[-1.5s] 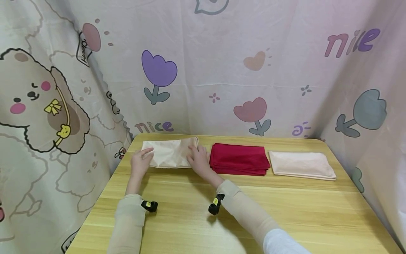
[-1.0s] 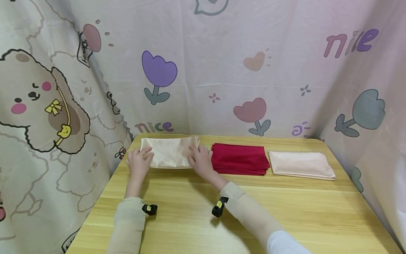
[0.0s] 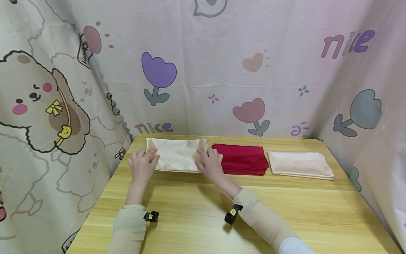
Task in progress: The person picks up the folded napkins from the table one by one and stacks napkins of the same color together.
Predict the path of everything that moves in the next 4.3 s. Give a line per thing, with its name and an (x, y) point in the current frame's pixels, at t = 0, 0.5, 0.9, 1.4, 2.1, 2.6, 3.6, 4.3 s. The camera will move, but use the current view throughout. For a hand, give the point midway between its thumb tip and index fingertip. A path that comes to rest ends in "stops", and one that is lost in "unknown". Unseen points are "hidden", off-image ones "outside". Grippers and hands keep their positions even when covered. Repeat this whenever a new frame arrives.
folded cream napkin: (177, 155) (181, 156) (186, 157) (192, 157) (203, 160) (210, 161) (223, 164) (231, 165)
left hand: (152, 153) (156, 154) (160, 155) (167, 155) (178, 158) (186, 160) (198, 165) (206, 168)
right hand: (192, 156) (196, 157) (201, 159) (208, 159) (219, 162) (227, 163) (239, 164) (248, 166)

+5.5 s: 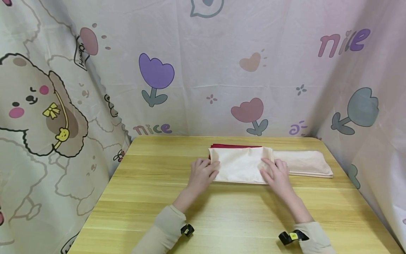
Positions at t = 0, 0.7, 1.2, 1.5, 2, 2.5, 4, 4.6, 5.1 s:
folded cream napkin: (241, 165) (251, 164) (259, 163) (264, 163) (271, 163) (278, 163) (298, 165) (302, 164) (302, 162)
left hand: (216, 169) (226, 166) (234, 165) (238, 165) (245, 165) (252, 164) (271, 166) (276, 167) (276, 164)
right hand: (259, 167) (269, 166) (278, 166) (283, 165) (291, 166) (299, 166) (320, 168) (324, 166) (325, 161)

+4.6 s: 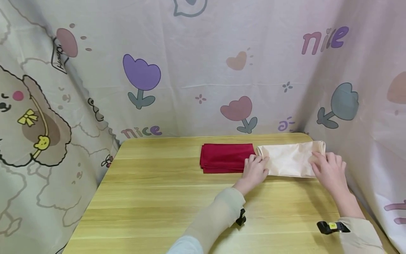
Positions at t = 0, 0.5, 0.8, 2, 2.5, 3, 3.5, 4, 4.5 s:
left hand: (266, 164) (267, 161) (267, 159) (263, 159) stops
right hand: (312, 160) (312, 156) (311, 152) (306, 151) (305, 153) stops

